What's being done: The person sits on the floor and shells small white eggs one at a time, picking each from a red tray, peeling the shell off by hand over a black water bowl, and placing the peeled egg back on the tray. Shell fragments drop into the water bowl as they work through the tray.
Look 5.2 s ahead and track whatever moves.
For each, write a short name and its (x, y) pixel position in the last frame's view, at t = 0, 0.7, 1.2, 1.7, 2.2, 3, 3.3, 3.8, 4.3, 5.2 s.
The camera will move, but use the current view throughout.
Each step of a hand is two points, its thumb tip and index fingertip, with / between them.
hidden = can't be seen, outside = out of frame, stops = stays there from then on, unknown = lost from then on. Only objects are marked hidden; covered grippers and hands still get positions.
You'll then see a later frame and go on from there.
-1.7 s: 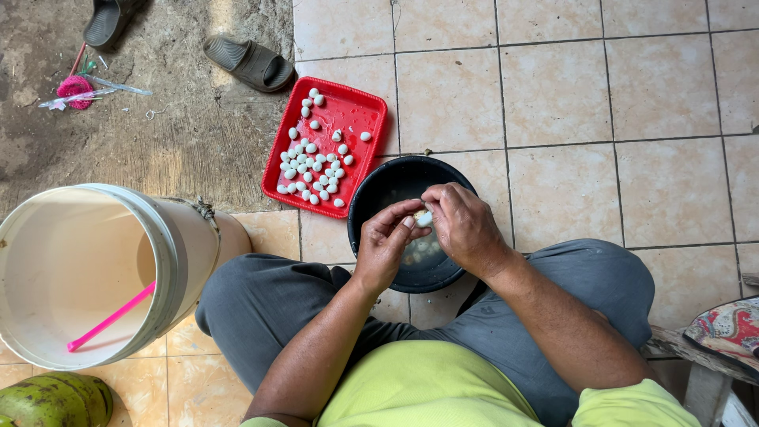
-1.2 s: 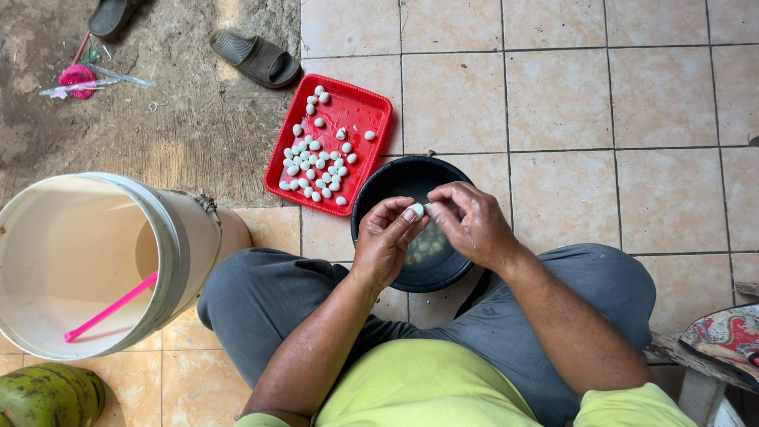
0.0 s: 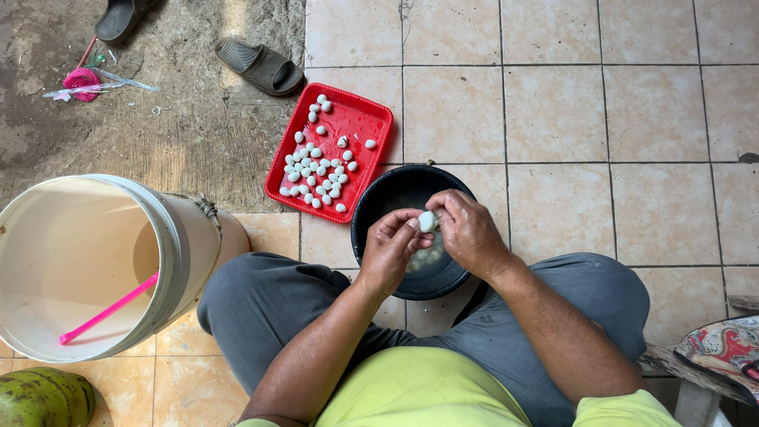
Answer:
small white quail egg: (427, 221) (425, 221) (410, 210) (418, 214) (403, 189) (381, 150) (318, 134) stops
left hand: (415, 219)/(424, 213) (416, 218)/(427, 211) (398, 206)/(412, 194) (422, 211)/(411, 197) (420, 244)/(414, 229) (447, 271)/(443, 252) (437, 266)/(435, 248) (422, 245)/(415, 238) (419, 266)/(417, 253) (419, 251)/(418, 237)
right hand: (438, 208)/(432, 204) (439, 208)/(435, 202) (451, 207)/(444, 199) (408, 213)/(403, 203) (415, 228)/(411, 223) (368, 159)/(370, 155) (359, 137)/(356, 120) (407, 221)/(397, 203) (422, 240)/(423, 238) (435, 257)/(432, 243)

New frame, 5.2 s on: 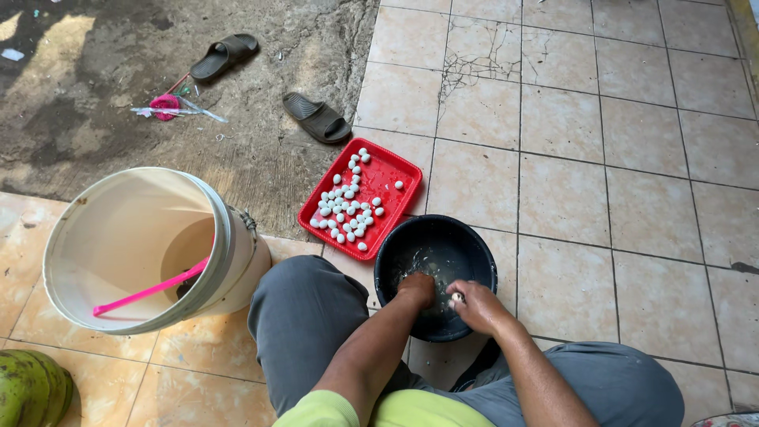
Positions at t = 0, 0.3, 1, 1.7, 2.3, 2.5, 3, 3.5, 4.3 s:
small speckled quail egg: hidden hidden hidden hidden hidden (463, 249) (454, 249) (446, 254) (447, 255)
left hand: (432, 295)/(432, 283) (443, 286)/(447, 264) (475, 289)/(474, 280) (458, 265)/(459, 260) (439, 245)/(435, 231) (448, 254)/(446, 243) (449, 253)/(454, 239) (444, 258)/(446, 245) (445, 265)/(446, 249)
right hand: (447, 301)/(446, 288) (435, 295)/(429, 288) (435, 269)/(403, 266) (388, 305)/(383, 290) (431, 264)/(422, 256) (469, 252)/(463, 244) (459, 254)/(454, 243) (456, 257)/(451, 250) (459, 257)/(462, 246)

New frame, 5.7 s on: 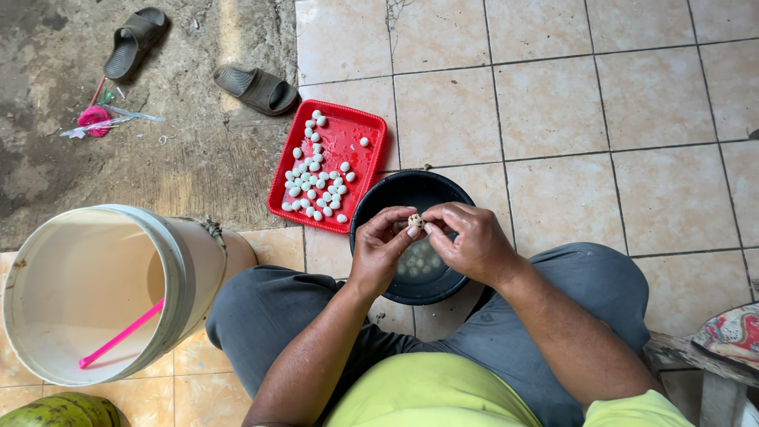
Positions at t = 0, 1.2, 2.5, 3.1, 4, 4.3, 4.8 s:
left hand: (414, 228)/(414, 212) (422, 236)/(421, 219) (419, 237)/(427, 221) (421, 239)/(430, 224) (414, 226)/(422, 213) stops

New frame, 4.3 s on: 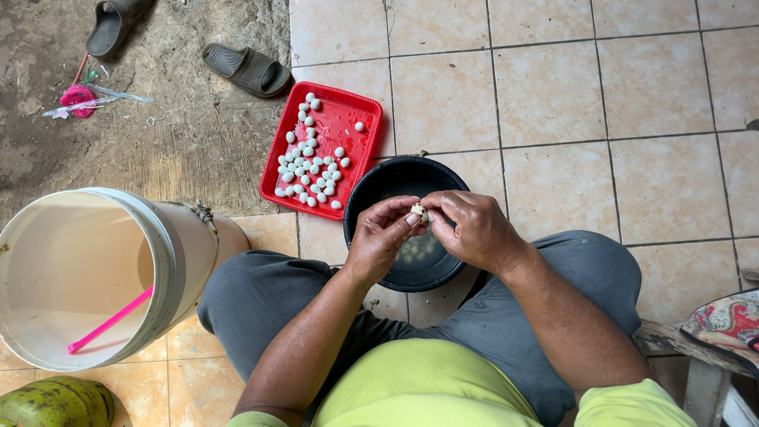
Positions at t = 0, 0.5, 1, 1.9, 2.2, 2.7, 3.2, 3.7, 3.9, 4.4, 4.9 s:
small speckled quail egg: (419, 212) (422, 215) (424, 215) (415, 217) (418, 217) (423, 223) (415, 216) (415, 213) (417, 219) (419, 213) (405, 204)
left hand: (412, 216)/(419, 203) (411, 217)/(421, 203) (407, 212)/(420, 201) (406, 208)/(417, 204) (409, 212)/(419, 207) (415, 218)/(423, 211) (413, 212)/(420, 205) (408, 209)/(412, 203) (410, 215)/(412, 211) (408, 208)/(417, 202) (400, 204)/(407, 194)
right hand: (429, 213)/(428, 204) (430, 214)/(433, 209) (434, 210)/(435, 204) (427, 212)/(423, 203) (427, 214)/(422, 205) (431, 215)/(431, 211) (427, 207)/(429, 204) (423, 215)/(425, 207) (421, 215)/(420, 208) (429, 202)/(433, 193) (449, 188)/(440, 185)

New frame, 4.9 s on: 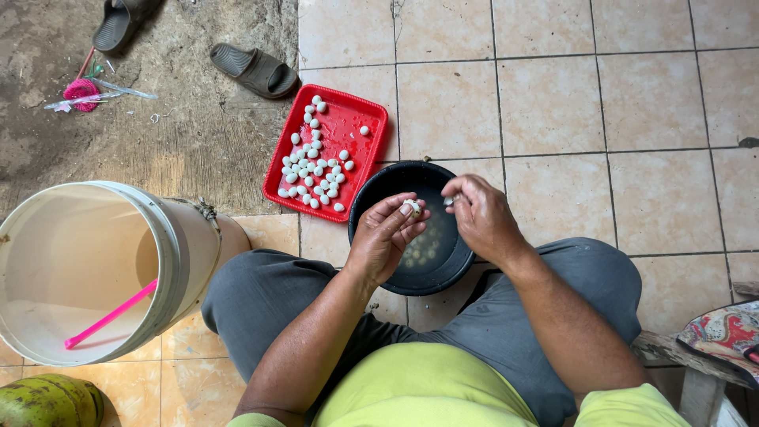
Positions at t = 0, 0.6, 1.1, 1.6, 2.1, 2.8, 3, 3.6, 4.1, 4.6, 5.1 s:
small speckled quail egg: (412, 208) (414, 213) (419, 213) (416, 211) (419, 216) (347, 168) (333, 158) hidden hidden hidden hidden
left hand: (407, 207)/(413, 198) (409, 209)/(407, 209) (409, 210)/(408, 208) (419, 217)/(424, 196) (415, 215)/(425, 192) (340, 140)/(345, 142) (328, 134)/(335, 135) (445, 181)/(447, 170) (414, 233)/(417, 222) (415, 241)/(412, 229) (438, 245)/(435, 229)
right hand: (456, 193)/(447, 189) (425, 217)/(421, 205) (430, 211)/(427, 199) (438, 204)/(433, 201) (436, 206)/(438, 199) (427, 213)/(422, 202) (421, 212)/(418, 208) (410, 207)/(407, 189) (409, 261)/(407, 251) (380, 264)/(373, 259) (381, 255)/(376, 250)

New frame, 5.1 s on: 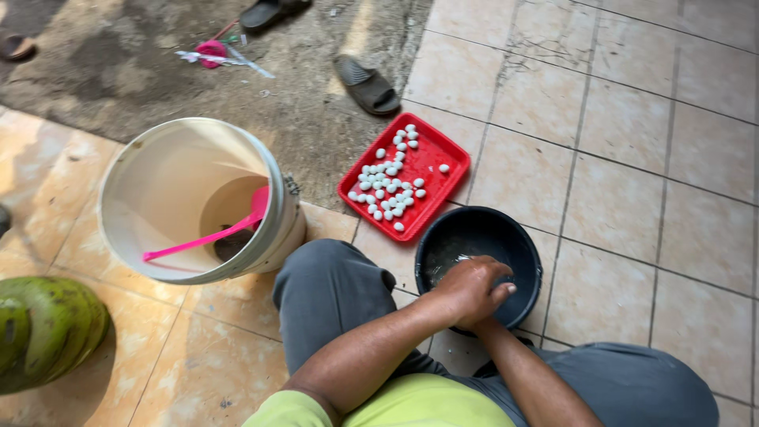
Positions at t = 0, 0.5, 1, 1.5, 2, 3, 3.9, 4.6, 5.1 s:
small speckled quail egg: hidden hidden (513, 248) (508, 252) (500, 244) (502, 256) (503, 259) (505, 250) (512, 256)
left hand: (510, 289)/(506, 275) (498, 270)/(494, 257) (507, 256)/(509, 236) (502, 257)/(507, 244) (497, 251)/(501, 236) (495, 255)/(501, 246) (497, 262)/(500, 252) (495, 257)/(500, 241) (504, 264)/(512, 250)
right hand: (431, 284)/(426, 277) (425, 283)/(421, 276) (522, 248)/(518, 238) (514, 257)/(510, 249) (509, 253)/(506, 243) (516, 256)/(521, 248) (517, 260)/(520, 251) (522, 257)/(526, 246) (520, 256)/(523, 245)

